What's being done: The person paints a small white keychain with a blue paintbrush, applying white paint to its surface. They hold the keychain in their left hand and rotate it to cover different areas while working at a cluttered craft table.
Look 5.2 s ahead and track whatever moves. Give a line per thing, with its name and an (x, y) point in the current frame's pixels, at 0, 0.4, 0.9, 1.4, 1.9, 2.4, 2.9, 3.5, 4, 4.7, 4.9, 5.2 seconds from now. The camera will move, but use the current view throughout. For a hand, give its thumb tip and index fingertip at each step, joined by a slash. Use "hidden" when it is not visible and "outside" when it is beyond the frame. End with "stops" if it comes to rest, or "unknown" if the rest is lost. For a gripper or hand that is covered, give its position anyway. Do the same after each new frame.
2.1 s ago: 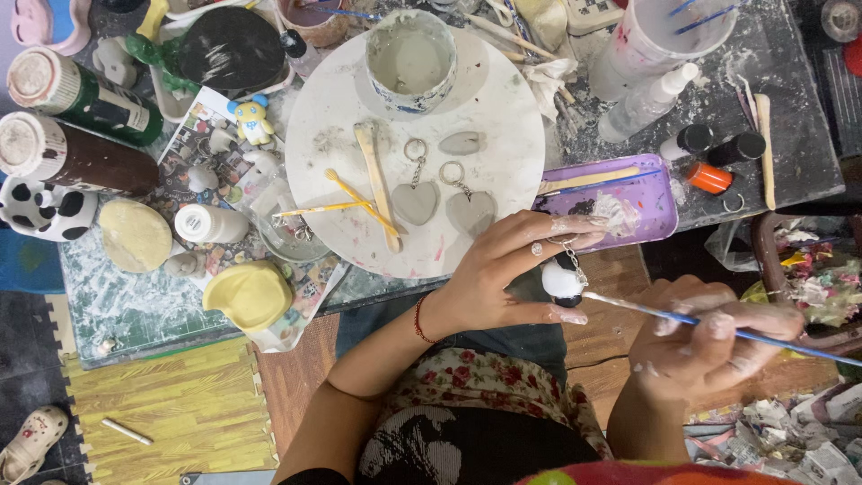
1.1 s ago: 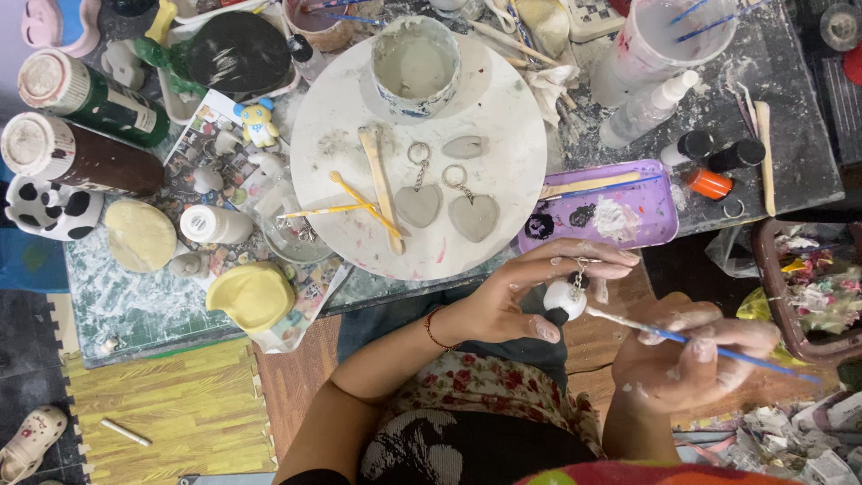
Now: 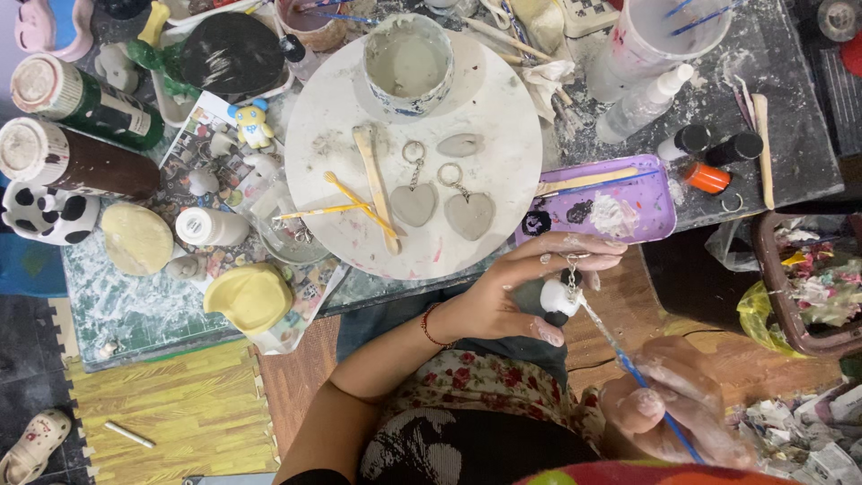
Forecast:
blue paintbrush: (644, 385) (623, 384) (616, 375) (693, 383) (695, 374) (703, 377) (710, 374) (710, 377) (711, 384) stops
left hand: (563, 352)/(594, 262) (563, 351)/(595, 260) (554, 342)/(590, 252) (541, 334)/(599, 263) (546, 334)/(597, 263) (550, 326)/(597, 264) (556, 329)/(603, 269) (560, 331)/(604, 272) (564, 334)/(606, 271) (563, 334)/(607, 272) (565, 339)/(607, 272) (568, 342)/(606, 273)
right hand: (635, 374)/(648, 371) (614, 371)/(627, 374) (615, 365)/(625, 356) (689, 371)/(703, 360) (685, 367)/(702, 348) (695, 355)/(710, 345) (696, 345)/(720, 342) (694, 350)/(717, 347) (697, 359)/(718, 353) (702, 364)/(723, 356) (703, 354)/(725, 349) (703, 357)/(724, 348)

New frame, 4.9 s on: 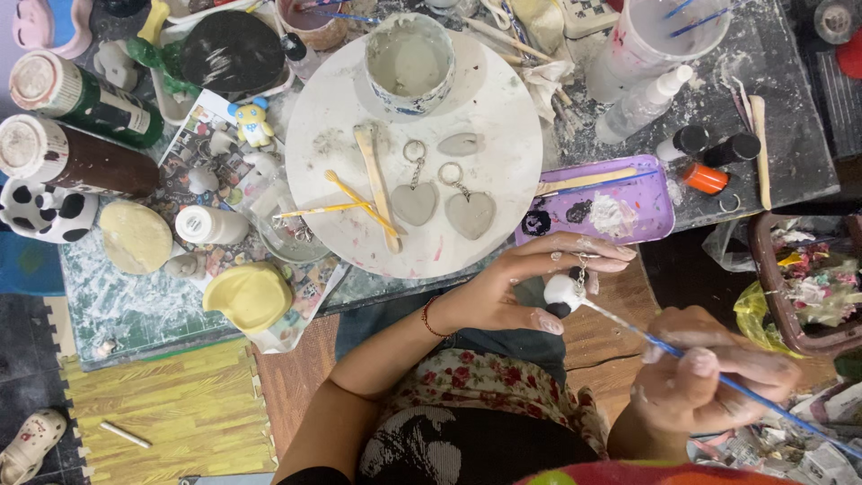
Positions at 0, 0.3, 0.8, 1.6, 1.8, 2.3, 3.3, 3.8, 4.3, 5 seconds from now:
black and white keychain: (564, 292) (565, 294) (567, 295) (566, 297) (566, 296) (566, 294) (566, 292) (564, 260) (603, 167) (632, 194)
blue paintbrush: (717, 376) (714, 382) (720, 378) (719, 382) (711, 381) (703, 395) (709, 384) (721, 346) (848, 254) (714, 211)
left hand: (565, 338)/(606, 271) (568, 340)/(605, 272) (569, 342)/(608, 273) (567, 337)/(608, 276) (565, 338)/(608, 276) (567, 339)/(607, 272) (567, 337)/(609, 274) (569, 288)/(605, 237) (595, 178)/(634, 113) (644, 217)/(679, 168)
right hand: (703, 352)/(723, 347) (702, 355)/(723, 346) (703, 352)/(725, 347) (715, 363)/(735, 355) (707, 355)/(729, 352) (690, 367)/(701, 365) (694, 354)/(732, 358) (721, 321)/(737, 327) (860, 241)/(821, 249) (685, 181)/(693, 188)

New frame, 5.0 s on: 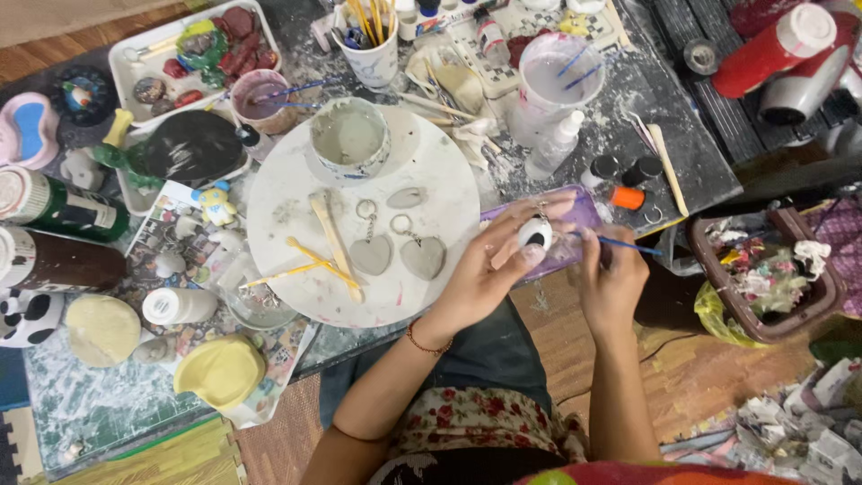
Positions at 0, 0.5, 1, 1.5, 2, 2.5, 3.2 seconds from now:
black and white keychain: (535, 236) (536, 273) (525, 303) (512, 282) (515, 270) (481, 283) (490, 255)
blue paintbrush: (613, 242) (632, 247) (723, 363) (674, 342) (593, 350) (688, 331) (595, 329)
left hand: (546, 251)/(564, 212) (537, 314)/(564, 237) (537, 348)/(540, 260) (538, 308)/(510, 232) (533, 289)/(505, 232) (451, 300)/(530, 255) (442, 256)/(545, 242)
right hand: (586, 222)/(594, 227) (623, 232)/(618, 242) (728, 381)/(722, 352) (687, 342)/(714, 327) (611, 379)/(649, 369) (649, 306)/(711, 351) (620, 331)/(646, 312)

